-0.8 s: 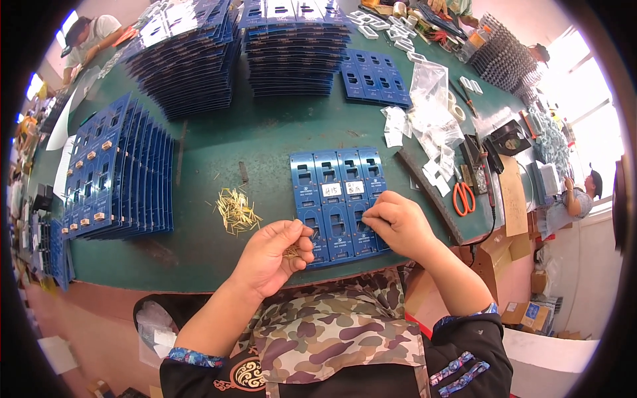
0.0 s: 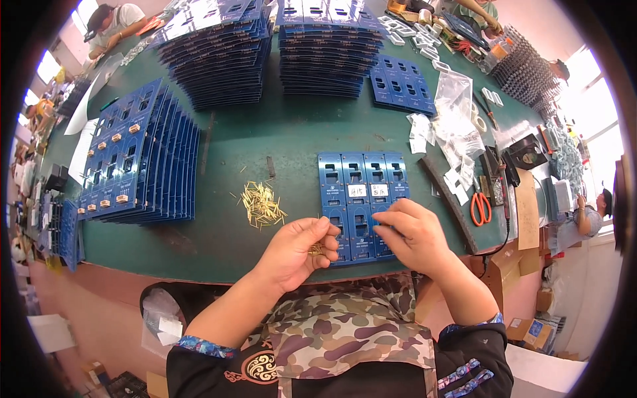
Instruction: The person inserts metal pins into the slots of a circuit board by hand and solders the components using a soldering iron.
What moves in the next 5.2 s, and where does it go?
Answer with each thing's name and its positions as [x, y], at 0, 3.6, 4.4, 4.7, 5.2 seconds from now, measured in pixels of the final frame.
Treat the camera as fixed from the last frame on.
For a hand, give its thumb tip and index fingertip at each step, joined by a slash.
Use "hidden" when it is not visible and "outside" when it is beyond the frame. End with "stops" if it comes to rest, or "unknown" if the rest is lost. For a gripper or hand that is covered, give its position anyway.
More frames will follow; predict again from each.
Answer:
right hand: [380, 231]/[377, 220] [398, 231]/[396, 221] [339, 236]/[334, 214] [346, 238]/[338, 222] [405, 209]/[402, 205]

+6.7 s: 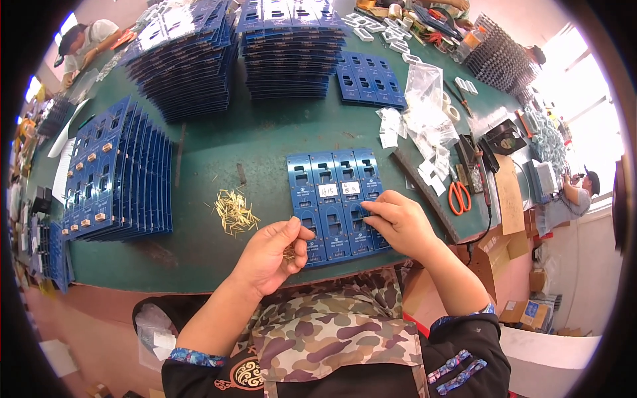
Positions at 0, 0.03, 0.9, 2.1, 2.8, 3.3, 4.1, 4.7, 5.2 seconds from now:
handful of brass pins: [290, 254] [290, 254] [285, 254] [264, 241] [273, 246] [272, 244] [273, 245] [275, 253] [270, 243]
left hand: [295, 218]/[306, 238] [295, 218]/[306, 238] [286, 217]/[302, 240] [264, 219]/[277, 213] [279, 229]/[288, 220] [272, 227]/[284, 221] [276, 223]/[288, 219] [278, 220]/[289, 233] [268, 222]/[283, 218]
right hand: [370, 221]/[367, 211] [371, 220]/[368, 210] [372, 226]/[369, 214] [393, 219]/[396, 218] [390, 227]/[394, 225] [394, 229]/[393, 222] [393, 233]/[390, 223] [306, 237]/[306, 231] [363, 201]/[367, 198]

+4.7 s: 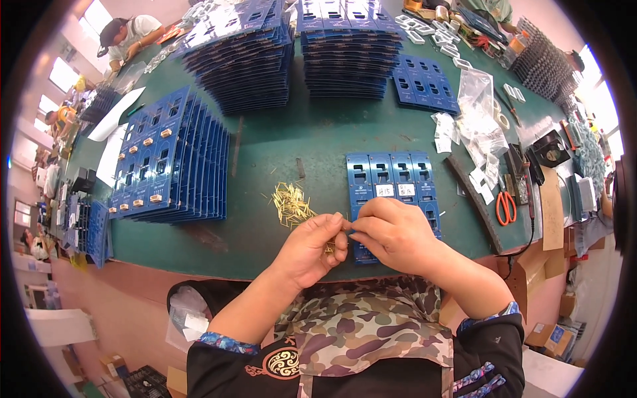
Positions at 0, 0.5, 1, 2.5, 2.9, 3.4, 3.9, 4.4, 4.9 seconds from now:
left hand: [335, 215]/[344, 228] [324, 217]/[339, 214] [330, 219]/[339, 218] [332, 222]/[343, 214] [336, 218]/[344, 216] [332, 216]/[344, 217] [334, 214]/[348, 217] [329, 219]/[339, 216] [330, 218]/[337, 220]
right hand: [361, 234]/[362, 227] [417, 203]/[421, 201] [443, 226]/[447, 225] [443, 237]/[443, 228] [399, 239]/[399, 225] [350, 234]/[350, 225] [351, 231]/[350, 222] [440, 213]/[443, 211] [438, 219]/[443, 218]

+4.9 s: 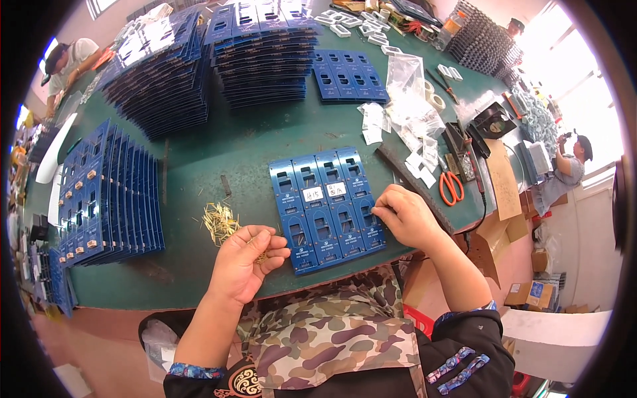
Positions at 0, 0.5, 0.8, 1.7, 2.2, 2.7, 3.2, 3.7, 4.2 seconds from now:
handful of brass pins: [261, 257] [261, 258] [263, 255] [267, 260] [268, 262] [274, 262] [280, 262] [287, 258] hidden
left hand: [262, 232]/[270, 232] [260, 230]/[270, 233] [264, 231]/[272, 229] [267, 232]/[276, 239] [269, 231]/[277, 243] [275, 230]/[283, 243] [283, 234]/[289, 244] [290, 228]/[296, 237] unknown
right hand: [377, 212]/[383, 210] [372, 215]/[380, 212] [382, 219]/[380, 211] [294, 236]/[286, 222] [289, 241]/[285, 236] [293, 240]/[292, 233] [303, 238]/[308, 234] [377, 212]/[380, 211] [376, 215]/[380, 213]

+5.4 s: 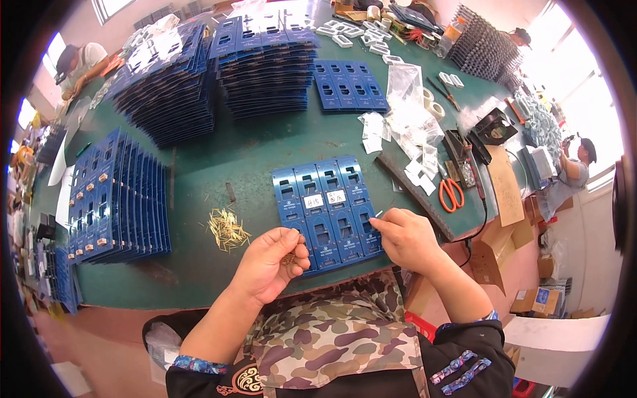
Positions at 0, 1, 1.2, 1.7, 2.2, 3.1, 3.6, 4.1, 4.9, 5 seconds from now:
handful of brass pins: hidden [263, 254] [242, 249] [229, 249] [225, 248] hidden hidden hidden hidden hidden
right hand: [386, 234]/[376, 222] [373, 205]/[375, 205] [381, 213]/[383, 212] [378, 217]/[382, 215] [379, 221]/[380, 216] [394, 222]/[388, 215] [398, 221]/[394, 216] stops

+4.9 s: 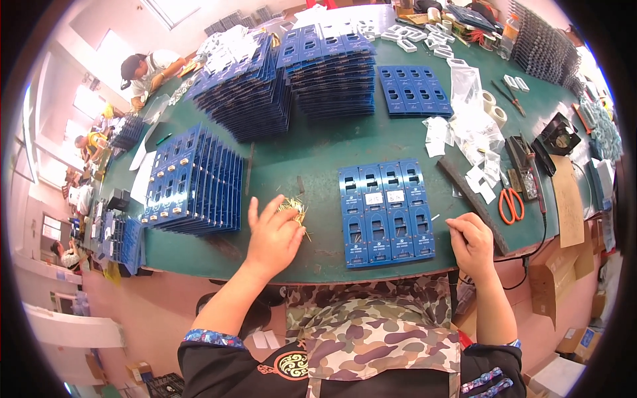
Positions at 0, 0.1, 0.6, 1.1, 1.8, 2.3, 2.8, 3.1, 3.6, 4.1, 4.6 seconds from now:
left hand: [302, 233]/[300, 225] [303, 232]/[300, 223] [365, 254]/[357, 197] [361, 244]/[351, 188] [356, 277]/[344, 243] [355, 275]/[349, 249] [347, 309]/[350, 302] [344, 302]/[346, 294] [298, 333]/[297, 331] [298, 349]/[294, 346] [305, 323]/[298, 315]
right hand: [454, 229]/[451, 222] [454, 229]/[450, 222] [451, 231]/[449, 223] [453, 233]/[449, 224] [440, 254]/[440, 242] [435, 263]/[438, 250] [417, 299]/[419, 292] [410, 306]/[413, 299] [443, 343]/[445, 343] [437, 350]/[437, 346] [453, 354]/[452, 344]

